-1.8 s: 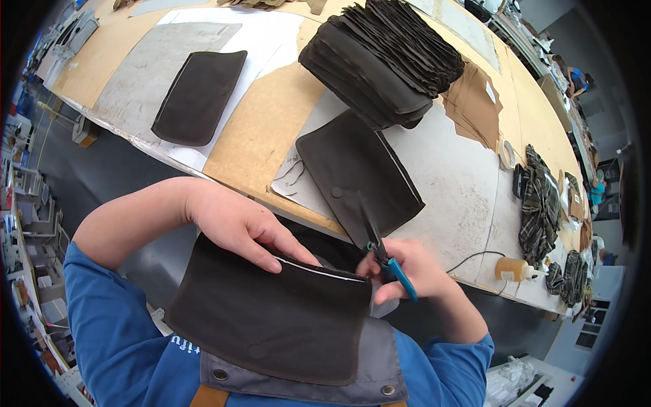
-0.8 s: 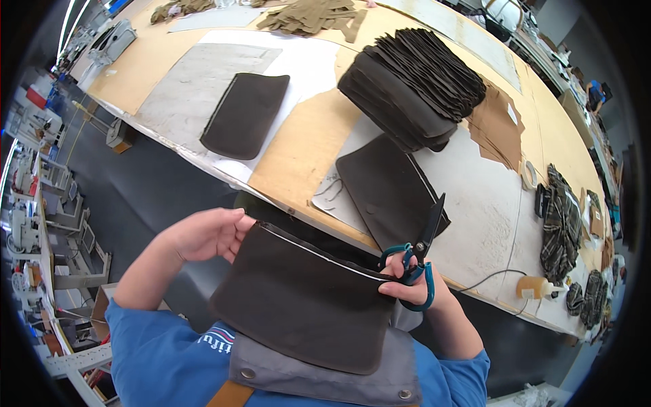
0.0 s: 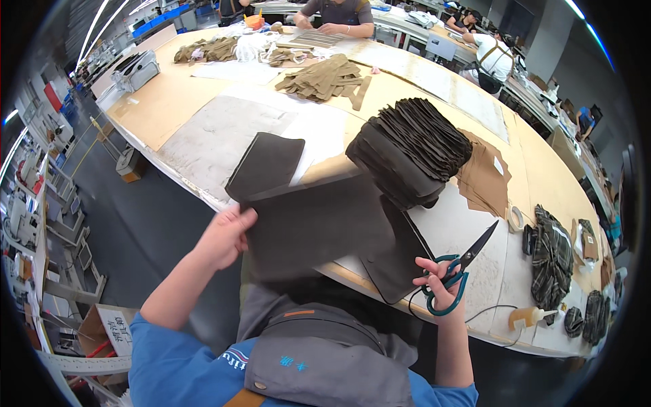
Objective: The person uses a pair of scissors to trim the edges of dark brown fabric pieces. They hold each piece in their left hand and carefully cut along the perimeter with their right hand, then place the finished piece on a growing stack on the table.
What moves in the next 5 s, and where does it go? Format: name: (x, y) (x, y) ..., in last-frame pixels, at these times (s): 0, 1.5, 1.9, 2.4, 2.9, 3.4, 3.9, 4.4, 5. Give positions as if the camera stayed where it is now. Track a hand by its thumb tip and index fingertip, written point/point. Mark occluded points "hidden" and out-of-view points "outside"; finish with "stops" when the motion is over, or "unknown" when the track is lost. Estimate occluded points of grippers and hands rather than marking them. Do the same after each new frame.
teal-handled scissors: (461, 264) (419, 301) (391, 306) (395, 300) (390, 302) (397, 297) (435, 274) (474, 285) (414, 339)
dark brown fabric piece: (315, 224) (269, 163) stops
dark brown fabric piece: (400, 249) (413, 247) (417, 243) (408, 244) (404, 240) (401, 241) (412, 240) (393, 246) (351, 298)
thin stack of dark brown fabric pieces: hidden hidden hidden hidden hidden hidden (377, 276) (389, 236) (389, 236)
left hand: (252, 213)/(261, 211) (365, 276)/(376, 268) (375, 274)/(378, 270) (369, 281)/(369, 279) (370, 285)/(375, 279) (368, 287)/(379, 281) (365, 303)/(371, 303) (387, 288)/(401, 266) (277, 243)/(307, 260)
right hand: (429, 277)/(440, 275) (408, 310)/(429, 306) (402, 306)/(408, 303) (399, 305)/(403, 301) (401, 304)/(402, 294) (402, 306)/(403, 292) (417, 275)/(429, 273) (439, 283)/(454, 289) (386, 348)/(407, 345)

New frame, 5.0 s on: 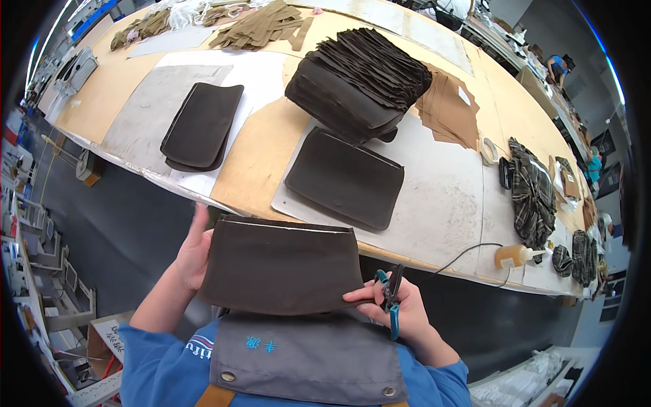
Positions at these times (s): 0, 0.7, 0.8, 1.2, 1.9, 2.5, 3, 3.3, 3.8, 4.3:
teal-handled scissors: (391, 294) (387, 280) (387, 283) (377, 290) (381, 293) (382, 292) (384, 293) (377, 289) stops
dark brown fabric piece: (283, 266) (274, 302) stops
left hand: (216, 207)/(254, 220) (243, 247)/(250, 241) (245, 246)/(252, 241) (247, 246)/(256, 240) stops
right hand: (360, 308)/(384, 302) (381, 322)/(395, 282) (381, 320)/(394, 288) (382, 322)/(389, 298) (386, 323)/(403, 301) (388, 324)/(408, 302) (386, 325)/(407, 304) (381, 322)/(400, 297) (376, 321)/(396, 296) (380, 324)/(402, 297)

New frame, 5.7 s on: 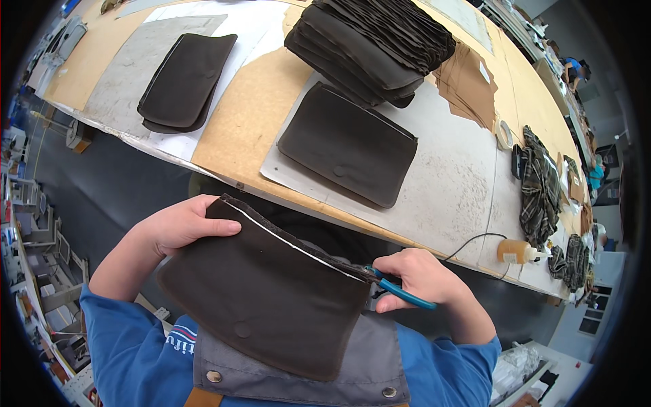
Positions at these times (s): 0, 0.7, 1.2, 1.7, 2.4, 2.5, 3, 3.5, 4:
teal-handled scissors: (370, 275) (372, 275) (372, 271) (379, 268) (375, 270) (375, 269) (377, 269) (373, 264) (366, 262)
dark brown fabric piece: (267, 291) (266, 291) (269, 292) (278, 292) (280, 294) (279, 294) (280, 294) (280, 295) hidden
right hand: (371, 314)/(394, 283) (374, 315)/(400, 285) (377, 313)/(399, 284) (384, 305)/(403, 275) (378, 309)/(399, 275) (379, 309)/(399, 277) (380, 308)/(406, 277) (380, 304)/(399, 276) (369, 300)/(389, 268)

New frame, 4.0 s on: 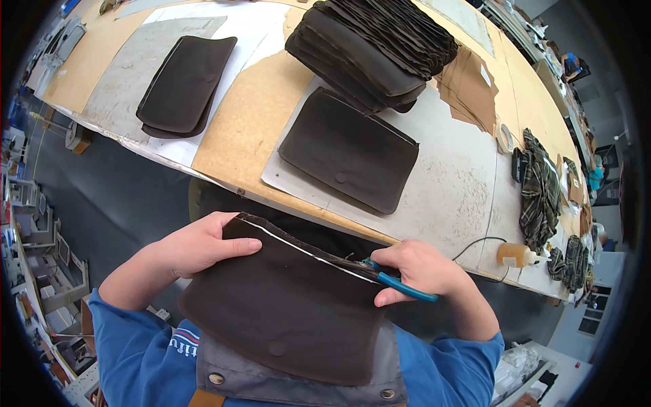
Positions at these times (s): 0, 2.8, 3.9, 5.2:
teal-handled scissors: (367, 269) (370, 266) (358, 262) (351, 259)
right hand: (370, 306)/(390, 274) (374, 305)/(398, 273) (362, 301)/(385, 268) (356, 299)/(377, 263)

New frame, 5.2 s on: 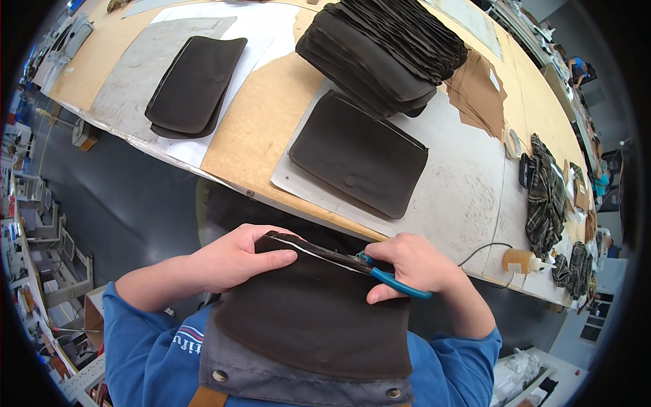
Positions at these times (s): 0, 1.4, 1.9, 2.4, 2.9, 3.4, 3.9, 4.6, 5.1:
teal-handled scissors: (359, 263) (351, 259) (355, 261) (358, 262) (353, 259) (346, 255) (347, 256) (335, 255) (324, 257)
dark brown fabric piece: (315, 309) (319, 308) (318, 308) (318, 309) (320, 309) (324, 308) (325, 308) (329, 309) (328, 314)
left hand: (295, 256)/(306, 250) (296, 256)/(303, 248) (297, 253)/(305, 247) (296, 253)/(304, 247) (299, 255)/(307, 250) (304, 257)/(309, 251) (304, 255)/(311, 250) (306, 261)/(309, 253) (304, 268)/(312, 259)
right hand: (363, 303)/(385, 268) (354, 300)/(371, 263) (358, 302)/(380, 267) (360, 304)/(388, 269) (356, 300)/(379, 262) (350, 298)/(380, 261) (350, 298)/(381, 263) (340, 298)/(371, 262) (327, 299)/(362, 264)

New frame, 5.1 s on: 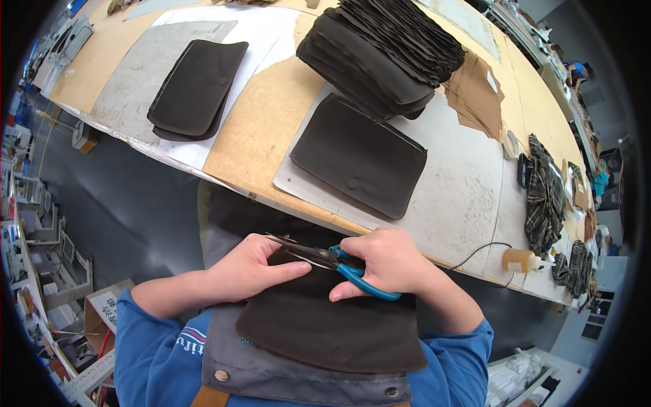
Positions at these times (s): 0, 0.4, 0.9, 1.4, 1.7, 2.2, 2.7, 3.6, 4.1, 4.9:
teal-handled scissors: (327, 257) (372, 232) (398, 240) (403, 237) (392, 239) (394, 251) (423, 238) (417, 220) (437, 223) (438, 229)
dark brown fabric piece: (332, 313) (317, 308) (302, 311) (301, 312) (299, 312) (293, 316) (291, 305) (290, 293) (291, 284) (215, 92)
left hand: (308, 268)/(315, 259) (269, 243)/(290, 250) (266, 251)/(280, 255) (282, 250)/(292, 257) (280, 269)/(280, 261) (338, 272)/(333, 268) (317, 224)/(321, 236) (234, 255)/(248, 238) (228, 237)/(243, 218) (281, 218)/(296, 193)
right hand: (330, 298)/(364, 264) (364, 284)/(384, 259) (374, 280)/(387, 267) (378, 277)/(389, 265) (372, 277)/(383, 266) (371, 284)/(382, 271) (377, 280)/(396, 266) (373, 261)/(389, 253) (390, 256)/(403, 247) (399, 256)/(408, 252)

